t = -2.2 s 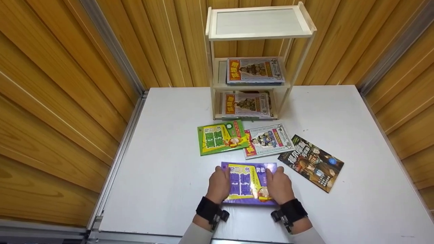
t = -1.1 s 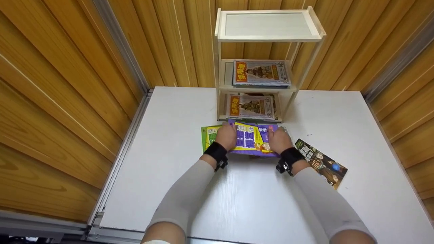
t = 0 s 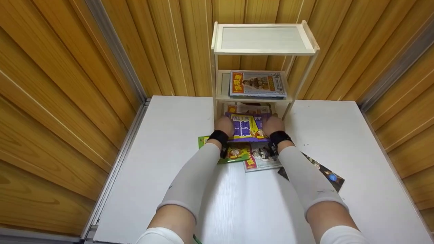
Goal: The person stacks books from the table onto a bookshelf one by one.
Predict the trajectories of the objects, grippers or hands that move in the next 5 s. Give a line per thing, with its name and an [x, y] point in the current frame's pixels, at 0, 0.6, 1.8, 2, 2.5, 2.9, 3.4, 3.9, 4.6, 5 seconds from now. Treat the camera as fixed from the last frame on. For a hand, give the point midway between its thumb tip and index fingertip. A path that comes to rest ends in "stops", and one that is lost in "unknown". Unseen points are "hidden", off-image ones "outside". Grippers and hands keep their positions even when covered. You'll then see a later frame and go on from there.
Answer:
purple book: [248, 127] [249, 124] [250, 126] [250, 126] [250, 126] [250, 124] [250, 116] stops
left hand: [233, 122] [234, 123] [241, 140] [245, 147] [247, 150] [247, 148] [248, 139] [247, 138] [241, 148] [237, 159]
right hand: [272, 119] [272, 119] [265, 143] [264, 147] [263, 151] [263, 145] [264, 137] [265, 135] [268, 149] [261, 165]

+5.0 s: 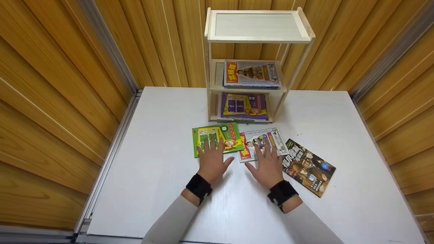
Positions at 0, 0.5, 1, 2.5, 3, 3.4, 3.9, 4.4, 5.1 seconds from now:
green book: [217, 139] [217, 139] [217, 139] [217, 139] [217, 139] [217, 140] [218, 141] [227, 144] [234, 149]
left hand: [231, 150] [228, 162] [232, 164] [205, 143] [209, 145] [209, 145] [205, 142] [207, 146] [216, 151]
right hand: [255, 155] [259, 162] [270, 161] [241, 139] [237, 141] [237, 142] [240, 144] [251, 143] [260, 151]

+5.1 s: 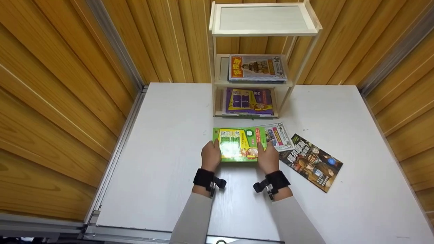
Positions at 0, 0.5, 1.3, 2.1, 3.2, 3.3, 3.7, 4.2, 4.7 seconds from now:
green book: [239, 144] [239, 145] [241, 145] [245, 132] [248, 112] stops
left hand: [221, 147] [221, 147] [222, 146] [228, 132] [233, 111] [233, 110] [231, 110] [226, 118] [237, 128]
right hand: [265, 146] [265, 147] [268, 146] [268, 136] [271, 117] [272, 117] [275, 120] [274, 123] [257, 130]

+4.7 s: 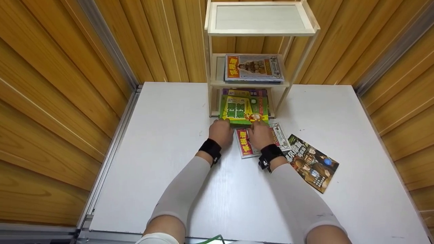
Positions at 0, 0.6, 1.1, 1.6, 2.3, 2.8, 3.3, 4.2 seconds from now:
left hand: [233, 128] [236, 122] [241, 134] [239, 146] [241, 153] [242, 151] [245, 137] [244, 141]
right hand: [254, 131] [256, 122] [258, 133] [259, 147] [264, 154] [278, 148] [294, 138] [286, 142]

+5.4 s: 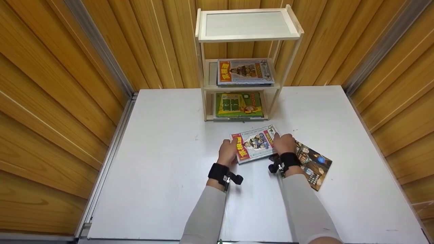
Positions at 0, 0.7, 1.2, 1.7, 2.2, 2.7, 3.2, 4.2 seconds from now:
white comic book with red title: [256, 144] [249, 143] [239, 152] [236, 155] [236, 157] [236, 157] [236, 156] [241, 122]
left hand: [237, 142] [228, 145] [219, 151] [216, 153] [216, 154] [217, 154] [217, 153] [223, 120]
right hand: [285, 138] [279, 145] [264, 152] [262, 158] [261, 159] [261, 159] [261, 158] [265, 125]

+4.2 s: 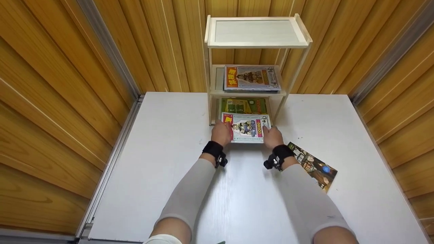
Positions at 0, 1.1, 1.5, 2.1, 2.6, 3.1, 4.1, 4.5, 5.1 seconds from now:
white comic book with red title: [245, 128] [245, 118] [244, 118] [244, 118] [244, 118] [244, 118] [244, 113] [244, 109] [244, 108]
left hand: [228, 125] [226, 112] [225, 117] [225, 130] [228, 138] [240, 147] [241, 136] [239, 129] [238, 130]
right hand: [270, 132] [274, 120] [278, 122] [273, 139] [260, 145] [257, 144] [259, 137] [259, 133] [260, 132]

